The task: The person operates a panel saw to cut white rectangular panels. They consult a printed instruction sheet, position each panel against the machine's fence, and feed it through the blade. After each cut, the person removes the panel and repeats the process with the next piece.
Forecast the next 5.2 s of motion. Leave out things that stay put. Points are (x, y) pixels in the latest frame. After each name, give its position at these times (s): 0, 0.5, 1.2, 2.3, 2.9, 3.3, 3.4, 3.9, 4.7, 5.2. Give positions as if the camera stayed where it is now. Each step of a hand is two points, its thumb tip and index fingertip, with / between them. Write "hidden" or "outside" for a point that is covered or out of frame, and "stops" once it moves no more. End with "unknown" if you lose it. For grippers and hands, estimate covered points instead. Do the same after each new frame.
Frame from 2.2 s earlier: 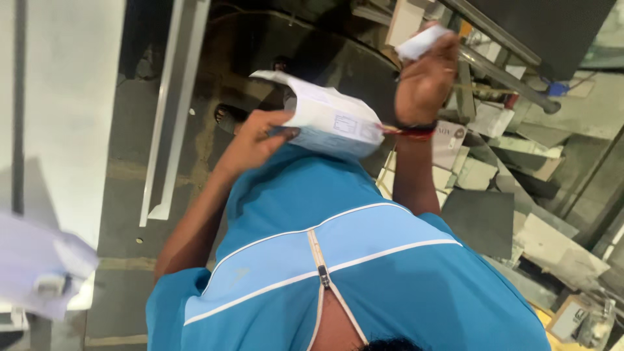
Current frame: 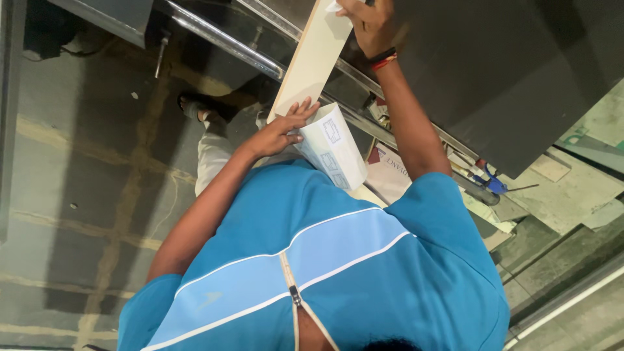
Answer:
printed white label sheet: (331, 148) (332, 148) (332, 145) (327, 132) (317, 109) (319, 110) (318, 108) (208, 150) (200, 170) (207, 167)
small white sticker label: (337, 5) (336, 10) (335, 13) outside outside outside outside (309, 49) hidden hidden
left hand: (300, 143)/(318, 125) (302, 143)/(320, 124) (301, 138)/(320, 115) (317, 120)/(342, 89) (313, 117)/(334, 85) (315, 117)/(333, 85) (316, 113)/(329, 83) (188, 167)/(189, 150) (157, 212)/(150, 189) (166, 213)/(142, 180)
right hand: (346, 1)/outside (337, 19)/(334, 11) (333, 33)/outside (331, 44)/outside (322, 29)/outside (319, 25)/outside (320, 21)/outside (326, 67)/(308, 56) (274, 144)/(260, 94) (288, 159)/(283, 99)

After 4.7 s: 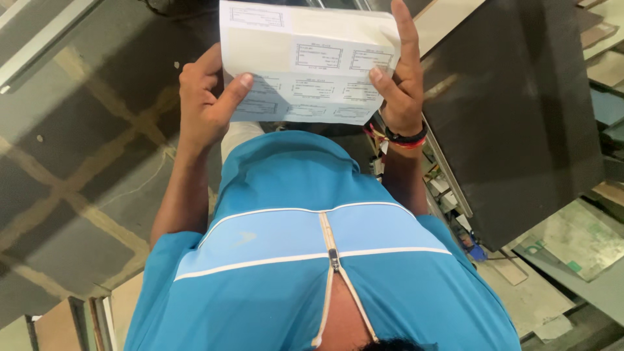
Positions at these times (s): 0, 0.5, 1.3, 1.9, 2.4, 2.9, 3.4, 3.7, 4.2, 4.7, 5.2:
printed white label sheet: (307, 60) (316, 60) (306, 65) (305, 66) (305, 67) (302, 67) (299, 64) (297, 60) (291, 58) (292, 51) (298, 45)
left hand: (248, 80)/(254, 57) (253, 86)/(256, 41) (253, 71)/(236, 15) (252, 70)/(234, 15) (252, 66)/(238, 13) (250, 62)/(235, 13) (248, 58)/(235, 7) (249, 55)/(231, 4) (244, 55)/(221, 1) (243, 62)/(220, 3) (244, 65)/(219, 3)
right hand: (372, 75)/(399, 12) (372, 99)/(415, 24) (366, 108)/(403, 35) (372, 117)/(403, 34) (379, 113)/(394, 39) (374, 112)/(405, 28) (365, 105)/(355, 52) (362, 105)/(359, 36) (357, 93)/(350, 96) (357, 97)/(353, 37) (365, 97)/(357, 42)

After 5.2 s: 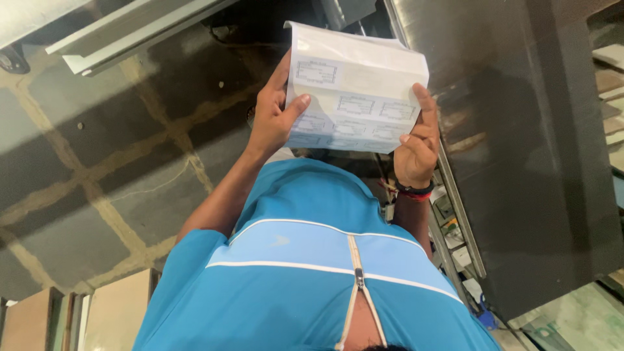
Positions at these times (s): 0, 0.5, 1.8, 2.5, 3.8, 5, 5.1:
printed white label sheet: (355, 90) (352, 90) (354, 93) (356, 93) (350, 99) (295, 66) (246, 32)
left hand: (306, 99)/(299, 48) (308, 98)/(295, 46) (305, 106)/(292, 56) (305, 110)/(294, 60) (303, 110)/(291, 61) (261, 74)/(234, 23) (229, 64)/(218, 22)
right hand: (405, 141)/(405, 95) (404, 141)/(412, 83) (405, 144)/(416, 88) (407, 149)/(415, 94) (406, 151)/(399, 134) (397, 121)/(406, 90) (392, 114)/(396, 86)

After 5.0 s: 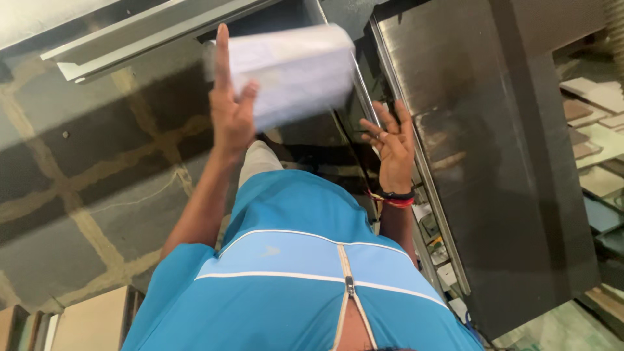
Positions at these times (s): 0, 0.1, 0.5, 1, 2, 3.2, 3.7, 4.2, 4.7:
printed white label sheet: (288, 76) (240, 41) outside outside outside outside outside (244, 29) (266, 86)
aluminium rip fence with dark carriage and red block: (205, 15) (205, 15) (205, 15) (205, 15) outside outside outside (343, 46) (347, 114)
left hand: (254, 82)/(229, 30) (221, 71)/(213, 29) (181, 50)/(196, 6) (238, 18)/(246, 12) (238, 26)/(238, 19) (232, 14)/outside (226, 32)/outside (228, 96)/(232, 65) (248, 128)/(255, 92)
right hand: (386, 135)/(394, 106) (380, 129)/(385, 102) (349, 105)/(336, 102) (357, 59)/(321, 65) (323, 85)/(323, 90) unknown

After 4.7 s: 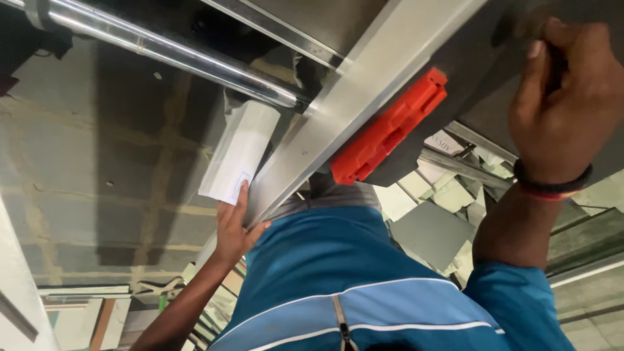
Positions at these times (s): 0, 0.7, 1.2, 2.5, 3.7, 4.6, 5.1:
printed white label sheet: (240, 151) (227, 154) (232, 151) (227, 152) (227, 150) (240, 125) (234, 124)
left hand: (271, 224)/(242, 184) (273, 225)/(238, 186) (275, 217)/(244, 178) (278, 224)/(253, 187) (277, 223)/(252, 187) (249, 163)/(252, 154) (248, 160)/(250, 149)
right hand: (550, 70)/(546, 60) (536, 48)/(535, 43) (543, 69)/(542, 66) (526, 65)/(523, 56) (516, 63)/(507, 70) (485, 131)/(478, 123) (395, 163)/(386, 153)

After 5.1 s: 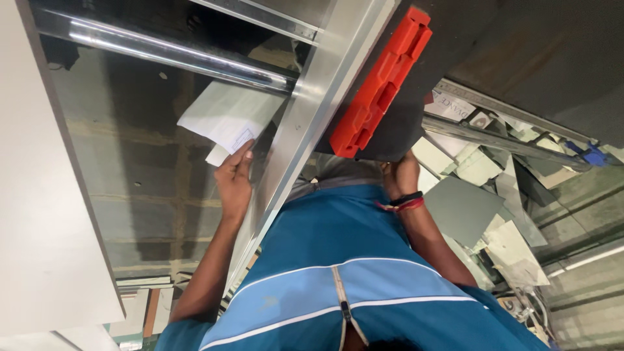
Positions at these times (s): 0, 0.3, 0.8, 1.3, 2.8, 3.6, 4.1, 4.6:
printed white label sheet: (230, 117) (239, 120) (270, 130) (306, 155) (374, 206) (261, 243) (225, 265) (247, 267)
large white panel: (44, 200) (44, 200) (44, 200) (44, 200) (44, 200) (44, 200) (132, 123) (162, 97)
left hand: (249, 153)/(250, 141) (253, 153)/(254, 142) (268, 172)/(278, 165) (269, 173)/(277, 165) (325, 301)/(306, 304) outside unknown
right hand: (411, 139)/(399, 129) (410, 123)/(398, 114) (374, 125)/(362, 110) (353, 121)/(344, 111) (451, 127)/(436, 98) (292, 265)/(269, 254) (238, 302)/(215, 287) (270, 289)/(253, 283)

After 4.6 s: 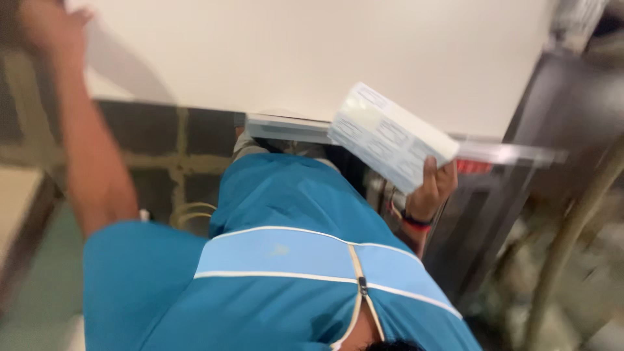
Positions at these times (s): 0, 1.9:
printed white label sheet: (392, 138) (391, 189)
large white panel: (312, 49) (185, 54)
left hand: (76, 7)/(67, 18) (15, 34)/(8, 36)
right hand: (428, 157)/(435, 143) (408, 224)/(409, 221)

